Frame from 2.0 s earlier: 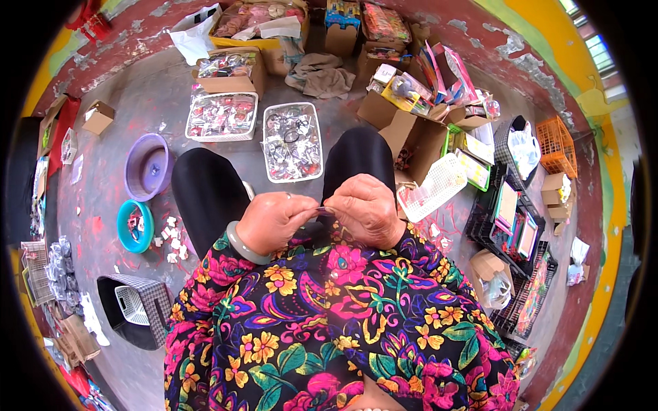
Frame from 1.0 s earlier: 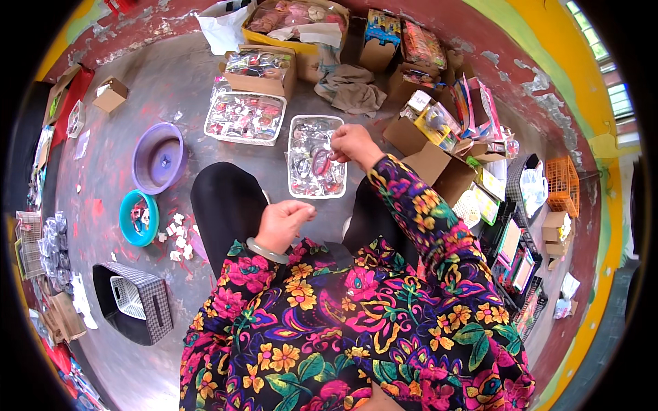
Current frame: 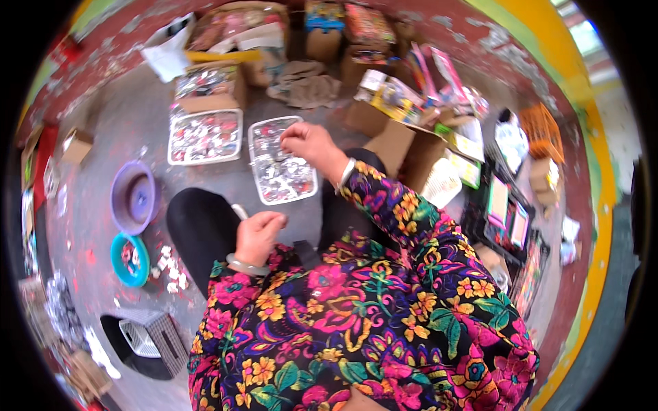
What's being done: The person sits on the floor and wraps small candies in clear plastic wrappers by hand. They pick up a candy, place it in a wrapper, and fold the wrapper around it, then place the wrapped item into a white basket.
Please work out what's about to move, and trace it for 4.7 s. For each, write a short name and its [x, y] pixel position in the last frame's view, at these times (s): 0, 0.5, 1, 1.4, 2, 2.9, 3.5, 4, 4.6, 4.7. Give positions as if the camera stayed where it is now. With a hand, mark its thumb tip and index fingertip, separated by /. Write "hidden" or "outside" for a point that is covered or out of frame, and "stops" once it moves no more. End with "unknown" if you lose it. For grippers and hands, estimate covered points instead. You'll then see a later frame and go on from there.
clear plastic wrapper: hidden hidden hidden hidden hidden [443, 188] [391, 192] [306, 198] [309, 208] [308, 201]
left hand: [282, 219]/[284, 221] [275, 209]/[280, 219] [269, 213]/[272, 221] [272, 213]/[274, 222] [272, 213]/[274, 222] [277, 213]/[278, 222] [298, 210]/[303, 214] [293, 211]/[296, 205] [302, 218]/[302, 204] [308, 219]/[306, 199]
right hand: [288, 143]/[286, 142] [484, 192]/[483, 189] [408, 199]/[412, 195] [406, 197]/[407, 192] [400, 198]/[401, 195] [457, 183]/[454, 182] [400, 175]/[393, 173] [322, 202]/[312, 193] [317, 207]/[314, 211] [322, 211]/[321, 207]

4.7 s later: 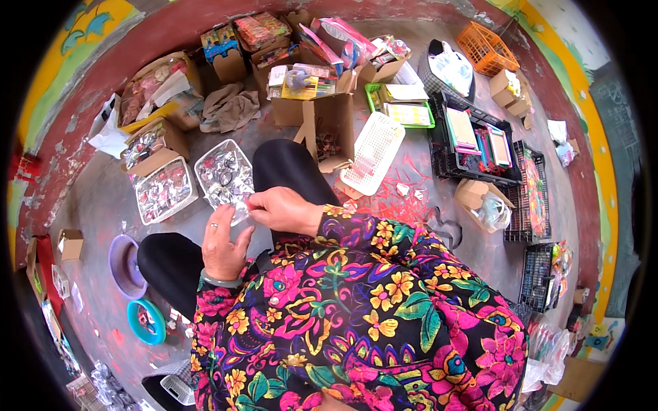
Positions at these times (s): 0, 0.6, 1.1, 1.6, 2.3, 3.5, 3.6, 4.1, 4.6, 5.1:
clear plastic wrapper: [240, 211] [240, 222] [239, 221] [229, 231] [227, 239] [226, 223] [228, 226] [233, 225] [246, 230] [244, 227]
dark hair tie with a pale bead: hidden hidden hidden hidden hidden [306, 143] [288, 165] [234, 223] [247, 229] [247, 228]
left hand: [246, 226]/[234, 210] [237, 227]/[240, 225] [233, 234]/[238, 224] [222, 228]/[225, 221] [219, 234]/[224, 232] [225, 231]/[230, 227] [226, 230]/[231, 225] [235, 227]/[242, 225] [241, 230]/[245, 223] [242, 227]/[253, 223]
right hand: [255, 214]/[256, 211] [252, 228]/[253, 226] [253, 231]/[260, 229] [311, 176]/[310, 172] [316, 160]/[317, 159] [313, 141]/[305, 137] [286, 155]/[280, 160] [240, 212]/[235, 215] [249, 223]/[243, 222] [241, 220]/[232, 216]

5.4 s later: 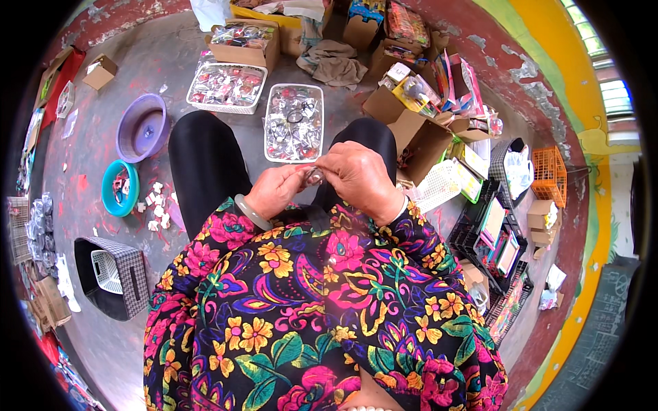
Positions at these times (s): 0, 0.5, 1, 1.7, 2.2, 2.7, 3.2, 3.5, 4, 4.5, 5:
clear plastic wrapper: [313, 177] [307, 179] [303, 167] [304, 167] [305, 167] [299, 166] [305, 176] [305, 177] [307, 176] [309, 179] [312, 180]
dark hair tie with a pale bead: [315, 178] [310, 182] [308, 177] [306, 174] [307, 172] [299, 175] hidden hidden hidden hidden hidden
left hand: [302, 172]/[313, 175] [301, 172]/[313, 171] [286, 155]/[303, 157] [296, 161]/[305, 162] [289, 154]/[302, 153] [291, 156]/[301, 155] [308, 175]/[318, 169] [304, 179]/[312, 174] stops
right hand: [326, 170]/[322, 165] [316, 173]/[309, 167] [317, 169]/[316, 151] [319, 162]/[315, 160] [318, 162]/[313, 164] [330, 158]/[328, 155] [314, 172]/[313, 167] [313, 176]/[313, 173] stops

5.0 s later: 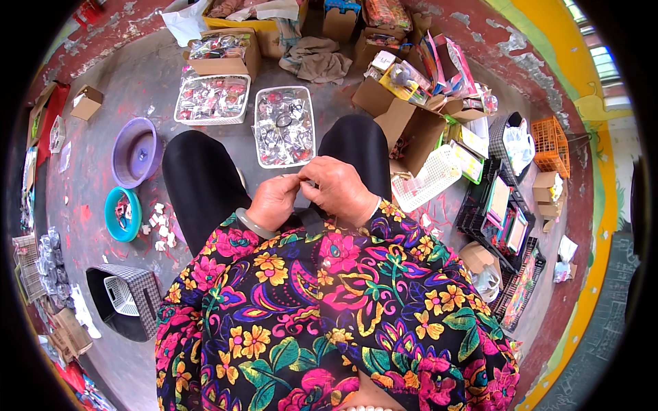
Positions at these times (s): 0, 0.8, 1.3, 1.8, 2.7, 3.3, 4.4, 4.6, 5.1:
clear plastic wrapper: [305, 183] [306, 179] [301, 180] [308, 175] hidden hidden hidden hidden [432, 239]
left hand: [298, 187]/[307, 177] [297, 183]/[307, 175] [298, 182]/[309, 171] [300, 179]/[306, 169] [277, 168]/[290, 167] stops
right hand: [308, 182]/[307, 177] [310, 179]/[308, 174] [308, 177]/[308, 176] [309, 172]/[311, 169] [443, 197]/[440, 197] [428, 235]/[428, 232] [425, 241]/[425, 240] [429, 241]/[433, 239] [444, 226]/[441, 227]

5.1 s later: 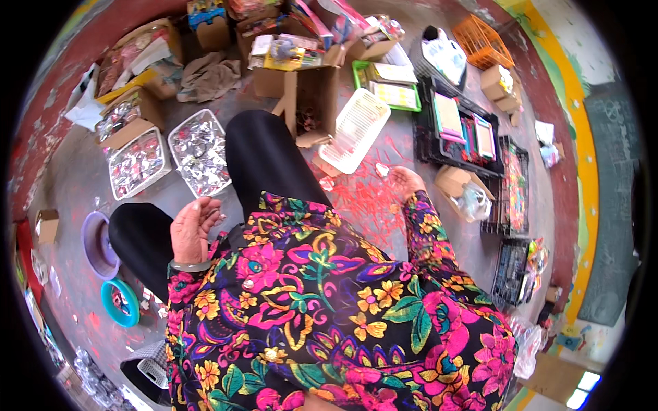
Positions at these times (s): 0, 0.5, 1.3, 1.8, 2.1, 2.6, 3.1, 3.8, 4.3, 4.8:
clear plastic wrapper: [394, 187] [223, 196] [223, 202] [233, 204] [232, 201] [221, 194] [228, 204] [224, 190] [231, 195] [204, 176]
dark hair tie with a pale bead: hidden [226, 195] [227, 206] [237, 206] [235, 203] [224, 197] [230, 207] [227, 193] [233, 195] [203, 175]
left hand: [195, 203]/[207, 198] [194, 195]/[209, 187] [205, 197]/[213, 188] [199, 202]/[210, 187] [200, 196]/[212, 186] [202, 194]/[210, 188] [202, 199]/[215, 194] [208, 196]/[206, 176] [212, 197]/[218, 190] [177, 190]/[183, 179]
right hand: [401, 169]/[398, 171] [245, 179]/[240, 168] [226, 182]/[220, 180] [237, 182]/[225, 185] [237, 183]/[224, 187] [224, 178]/[217, 171] [229, 189]/[229, 189] [227, 182]/[230, 181] [230, 175]/[233, 175] [232, 164]/[222, 167]

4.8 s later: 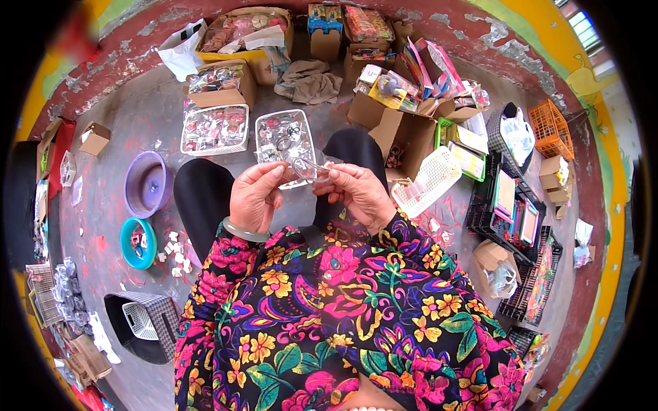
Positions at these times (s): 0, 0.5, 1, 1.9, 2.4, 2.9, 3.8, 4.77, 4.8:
clear plastic wrapper: [304, 171] [311, 183] [307, 186] [287, 167] hidden hidden hidden hidden hidden
dark hair tie with a pale bead: [304, 170] [310, 186] [307, 189] [287, 169] hidden hidden hidden hidden hidden
left hand: [276, 171]/[284, 164] [285, 173]/[297, 168] [281, 176]/[292, 177] [255, 189]/[267, 189] [260, 190]/[271, 190] [255, 187]/[261, 196] stops
right hand: [334, 170]/[321, 170] [335, 177]/[326, 175] [331, 170]/[324, 172] [292, 149]/[289, 153] [279, 189]/[279, 193] [490, 140]/[484, 148] [405, 190]/[421, 186] [431, 182]/[432, 183] [432, 185]/[434, 185]

